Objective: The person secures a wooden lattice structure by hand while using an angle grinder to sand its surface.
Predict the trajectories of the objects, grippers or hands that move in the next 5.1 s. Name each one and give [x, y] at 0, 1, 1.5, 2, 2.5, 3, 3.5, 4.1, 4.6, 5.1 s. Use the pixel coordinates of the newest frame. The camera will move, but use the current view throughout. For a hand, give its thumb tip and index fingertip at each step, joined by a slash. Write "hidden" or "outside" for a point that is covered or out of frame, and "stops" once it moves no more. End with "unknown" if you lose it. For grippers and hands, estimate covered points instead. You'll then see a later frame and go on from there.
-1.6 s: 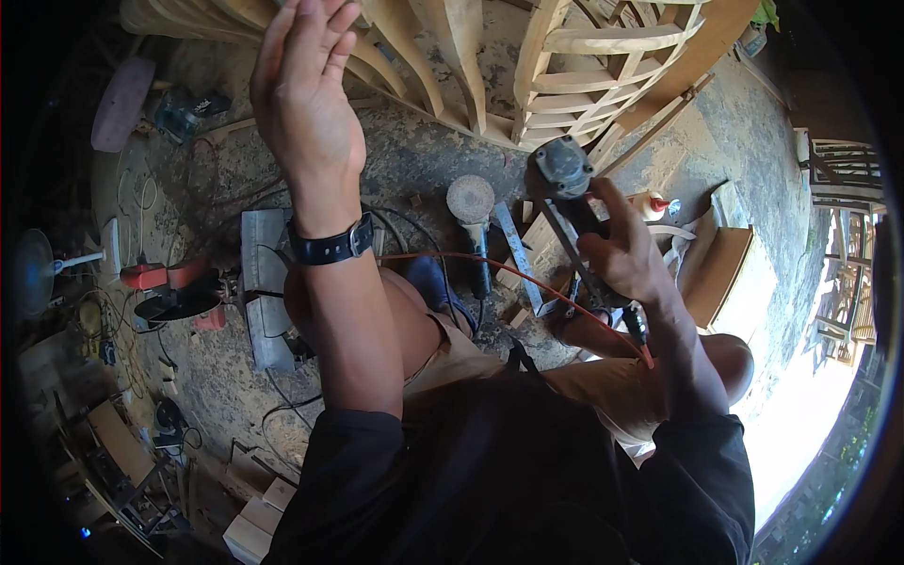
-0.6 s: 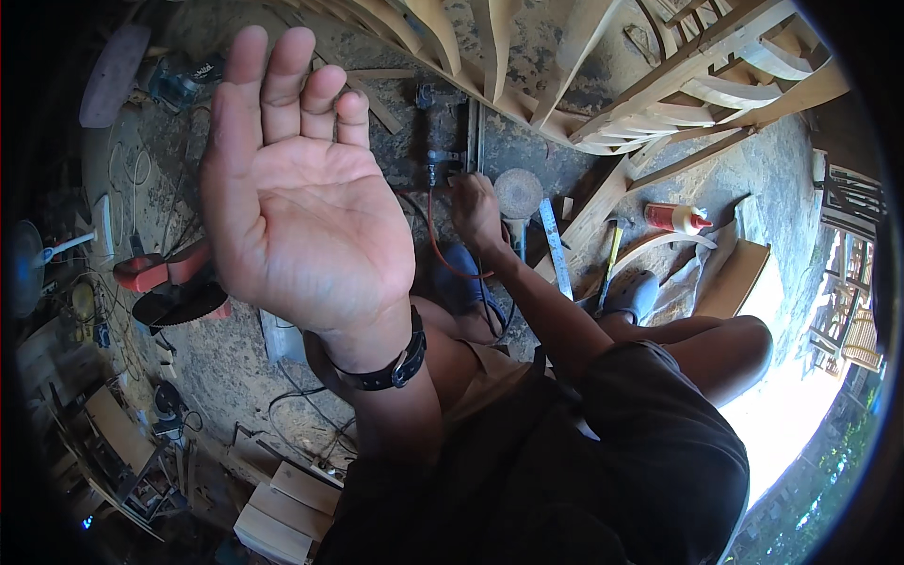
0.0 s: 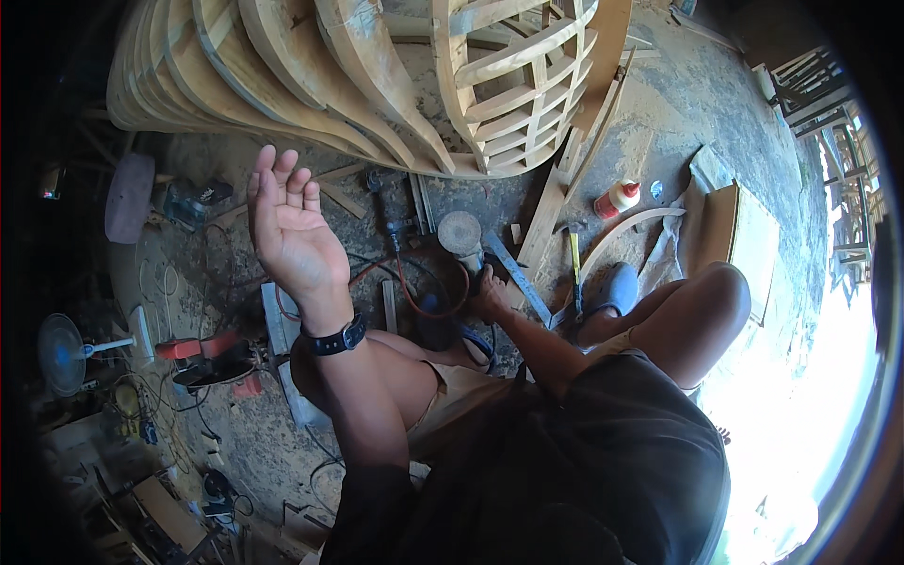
angle grinder with sanding disc: [472, 260] [588, 209] [600, 227] [566, 206] [528, 160] [542, 143] [541, 149] [537, 156] [535, 162] [535, 169]
left hand: [256, 179]/[266, 147] [580, 257]/[571, 234] [575, 298]/[563, 249] [493, 160]/[479, 129] outside outside outside outside stops
right hand: [464, 296]/[490, 266] [567, 270]/[581, 219] [598, 228]/[607, 197] [586, 189]/[577, 178] [517, 163]/[561, 157] [507, 158]/[567, 147] [509, 163]/[560, 154] [509, 168]/[560, 160] [511, 172]/[553, 167] [517, 176]/[552, 172]

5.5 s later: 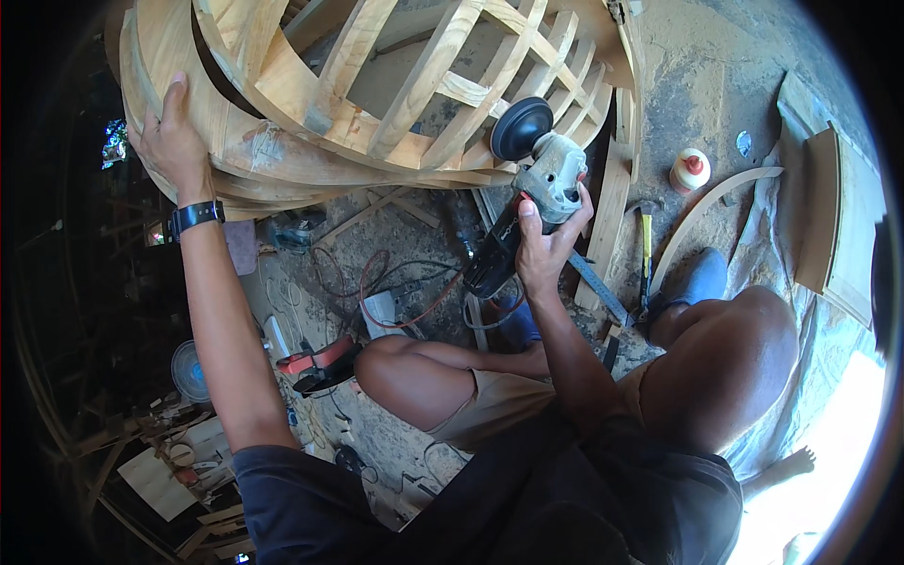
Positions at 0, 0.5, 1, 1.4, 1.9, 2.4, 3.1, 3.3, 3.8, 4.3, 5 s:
angle grinder with sanding disc: [534, 198] [545, 199] [537, 201] [520, 197] [524, 193] [526, 193] [489, 192] [518, 200] [508, 203] [510, 194] [525, 200]
right hand: [527, 201]/[577, 179] [545, 199]/[585, 182] [534, 200]/[575, 182] [509, 208]/[568, 176] [512, 205]/[572, 169] [515, 202]/[573, 168] [468, 216]/[551, 164] [503, 210]/[565, 177] [488, 218]/[560, 179] [485, 208]/[564, 167] [516, 205]/[576, 179]

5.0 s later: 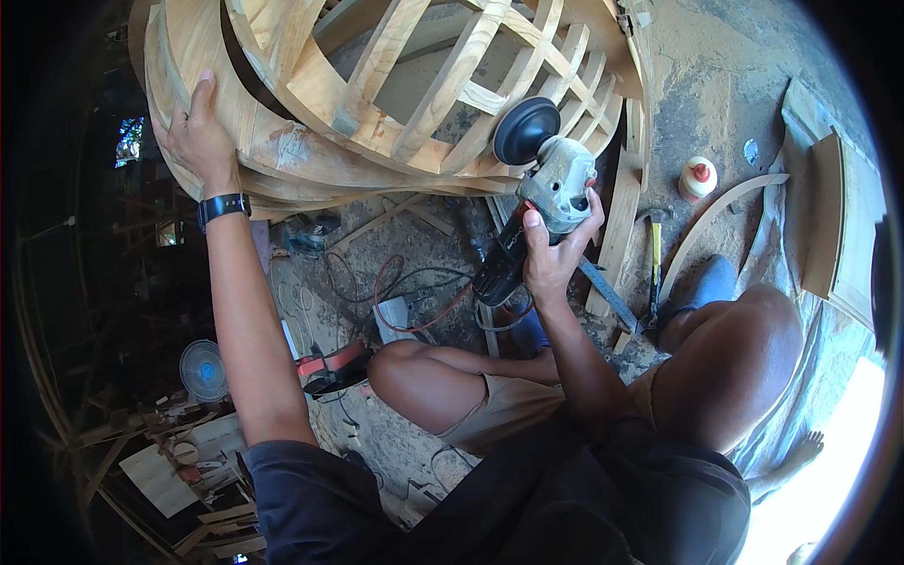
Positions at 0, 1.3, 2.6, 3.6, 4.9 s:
angle grinder with sanding disc: [540, 205] [504, 187] [551, 201] [535, 192] [541, 196]
left hand: [206, 92]/[209, 69] [208, 89]/[217, 62] [222, 67]/[219, 66] [205, 91]/[214, 64] [197, 96]/[207, 66]
right hand: [532, 209]/[588, 185] [489, 203]/[565, 155] [542, 202]/[595, 174] [522, 202]/[584, 169] [527, 205]/[584, 178]

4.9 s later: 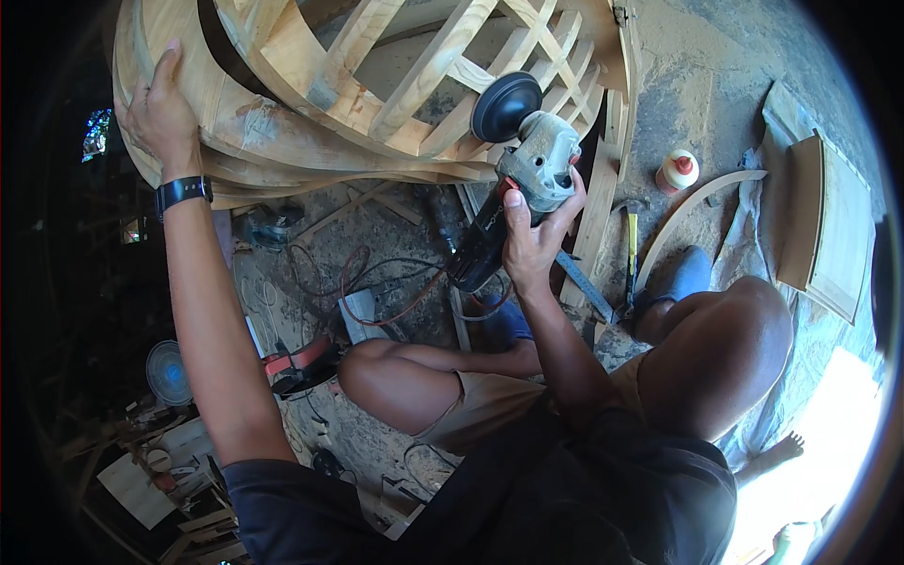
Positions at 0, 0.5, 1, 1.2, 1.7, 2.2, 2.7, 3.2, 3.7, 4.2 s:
angle grinder with sanding disc: [523, 184] [525, 191] [527, 188] [533, 194] [549, 198] [536, 186] [522, 190] [526, 189] [531, 195] [503, 177]
right hand: [509, 192]/[567, 166] [519, 194]/[572, 171] [522, 196]/[570, 171] [532, 195]/[573, 174] [549, 197]/[579, 181] [534, 192]/[570, 174] [514, 198]/[569, 169] [521, 196]/[564, 172] [529, 197]/[569, 174] [475, 196]/[557, 150]

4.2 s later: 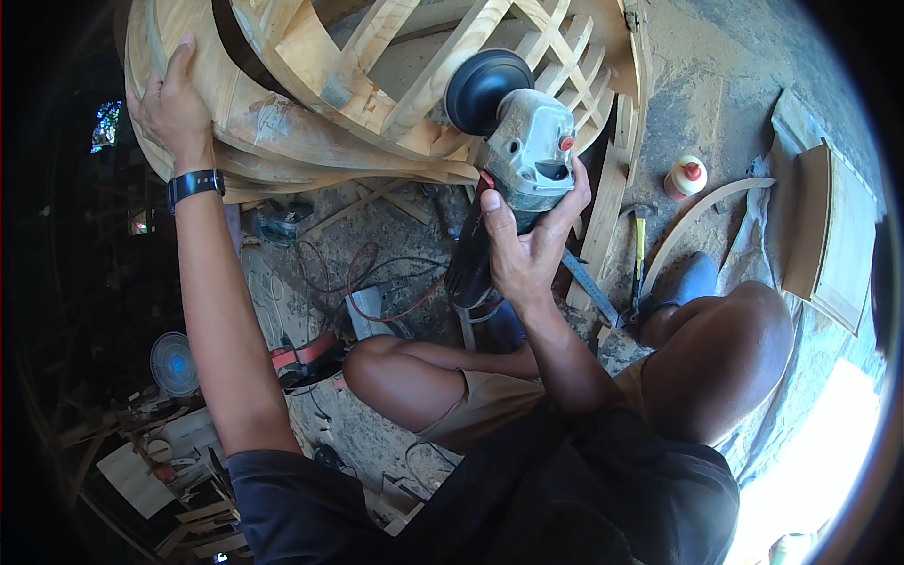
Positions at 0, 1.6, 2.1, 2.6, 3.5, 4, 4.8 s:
angle grinder with sanding disc: [513, 179] [551, 218] [554, 213] [604, 154] [545, 190] [516, 195] [503, 183]
right hand: [485, 198]/[567, 154] [585, 190]/[563, 169] [582, 187]/[562, 167] [633, 122]/[609, 118] [546, 191]/[591, 160] [501, 198]/[570, 164] [486, 197]/[562, 162]

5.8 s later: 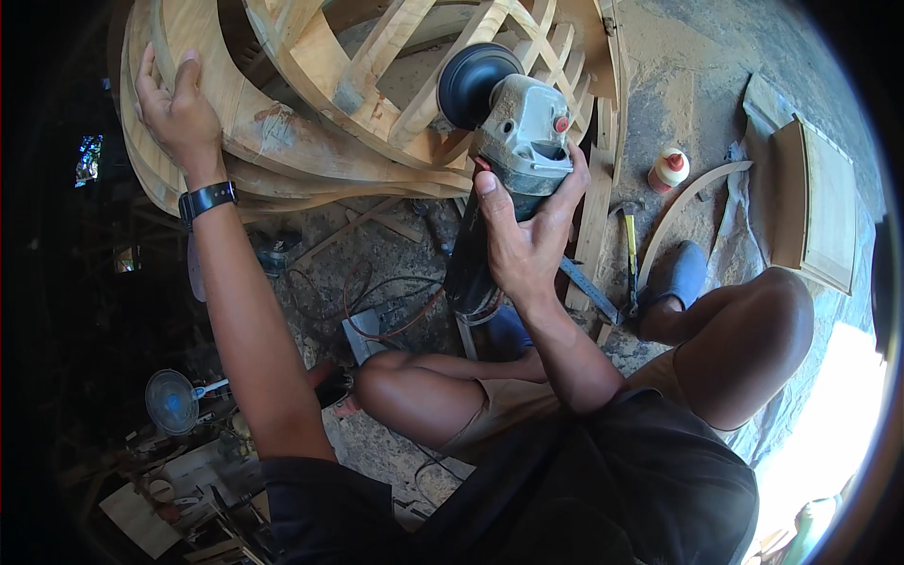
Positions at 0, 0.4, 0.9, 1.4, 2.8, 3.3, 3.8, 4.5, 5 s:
angle grinder with sanding disc: [507, 168] [540, 198] [531, 188] [535, 190] [512, 209] [527, 186] [535, 183] [562, 202] [577, 265]
left hand: [188, 51]/[160, 44] [189, 51]/[160, 45] [189, 48]/[161, 46] [188, 50]/[160, 47] [185, 51]/[152, 51] [185, 52]/[153, 51] [185, 53]/[151, 52] [189, 54]/[159, 51] [285, 240]/[241, 214]
right hand: [489, 180]/[565, 142] [532, 199]/[589, 176] [525, 195]/[574, 169] [527, 191]/[574, 167] [500, 218]/[557, 183] [517, 193]/[574, 163] [525, 189]/[576, 158] [546, 199]/[593, 176] [592, 239]/[568, 238]

